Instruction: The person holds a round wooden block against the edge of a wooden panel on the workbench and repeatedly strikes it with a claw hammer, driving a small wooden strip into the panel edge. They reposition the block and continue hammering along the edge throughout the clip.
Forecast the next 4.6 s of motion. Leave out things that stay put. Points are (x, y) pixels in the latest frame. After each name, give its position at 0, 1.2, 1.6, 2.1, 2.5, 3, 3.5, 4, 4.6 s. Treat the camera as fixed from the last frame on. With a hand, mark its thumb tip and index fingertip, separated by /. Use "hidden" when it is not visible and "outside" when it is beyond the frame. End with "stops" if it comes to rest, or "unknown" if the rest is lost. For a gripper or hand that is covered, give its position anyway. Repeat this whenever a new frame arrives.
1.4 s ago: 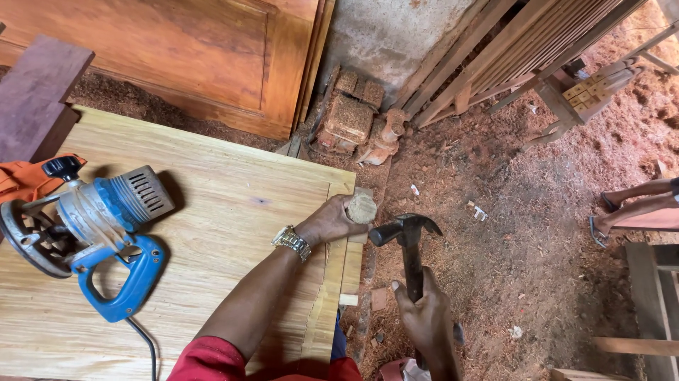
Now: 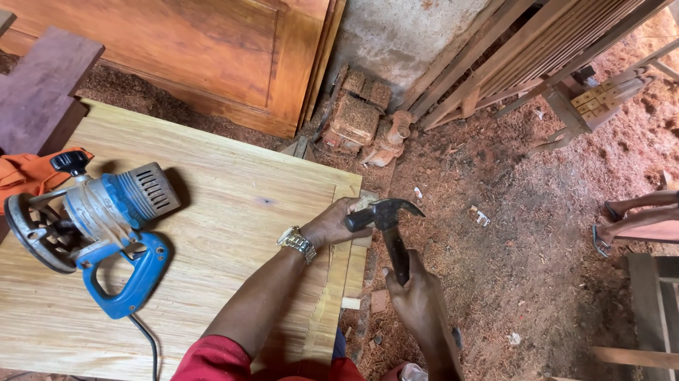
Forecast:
black claw hammer: (392, 235) (384, 231) (484, 232) (391, 225) (387, 230) (391, 223) (394, 222) (428, 239) (460, 271)
chisel with round wooden handle: (359, 210) (362, 214) (361, 209) (365, 214) (362, 221) (356, 225) (354, 224) (369, 213) (389, 259)
left hand: (373, 234)/(373, 213) (370, 233)/(375, 218) (371, 234)/(373, 215) (374, 237)/(372, 220) (378, 235)/(374, 219) (308, 301)/(318, 297) (345, 252)/(340, 247) (379, 234)/(367, 189) (397, 267)/(399, 254)
right hand: (396, 271)/(401, 260) (486, 329)/(486, 306) (402, 271)/(407, 258) (396, 273)/(404, 252) (400, 274)/(404, 254) (392, 264)/(399, 249) (393, 263)/(401, 246) (409, 276)/(419, 270) (430, 300)/(447, 285)

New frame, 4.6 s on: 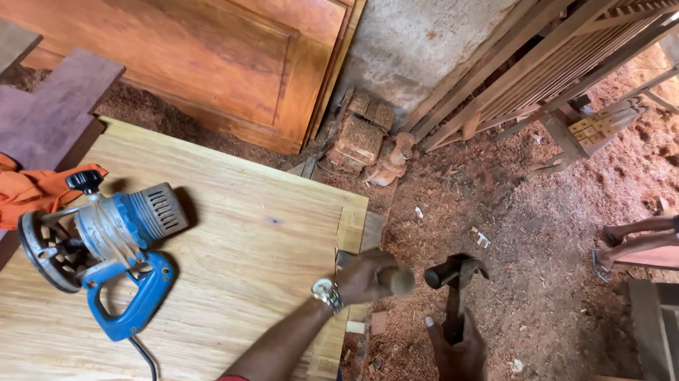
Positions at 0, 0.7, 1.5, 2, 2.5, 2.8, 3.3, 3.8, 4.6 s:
black claw hammer: (456, 290) (451, 293) (444, 290) (441, 289) (437, 288) (433, 282) (392, 249) (535, 307) (386, 240)
chisel with round wooden handle: (386, 277) (382, 230) (372, 236) (371, 233) (372, 230) (372, 230) (367, 222) (370, 229) (360, 216)
left hand: (394, 285)/(396, 273) (396, 255)/(394, 234) (384, 258)/(384, 237) (386, 254)/(384, 231) (386, 251)/(384, 229) (384, 249)/(383, 225) (378, 249)/(380, 230) (380, 250)/(382, 228) (373, 246)/(375, 225)
right hand: (427, 319)/(444, 303) (425, 322)/(437, 311) (421, 321)/(430, 310) (419, 321)/(428, 312) (416, 321)/(426, 310) (413, 315)/(423, 305) (390, 287)/(402, 273) (449, 278)/(445, 270) (396, 291)/(400, 265)

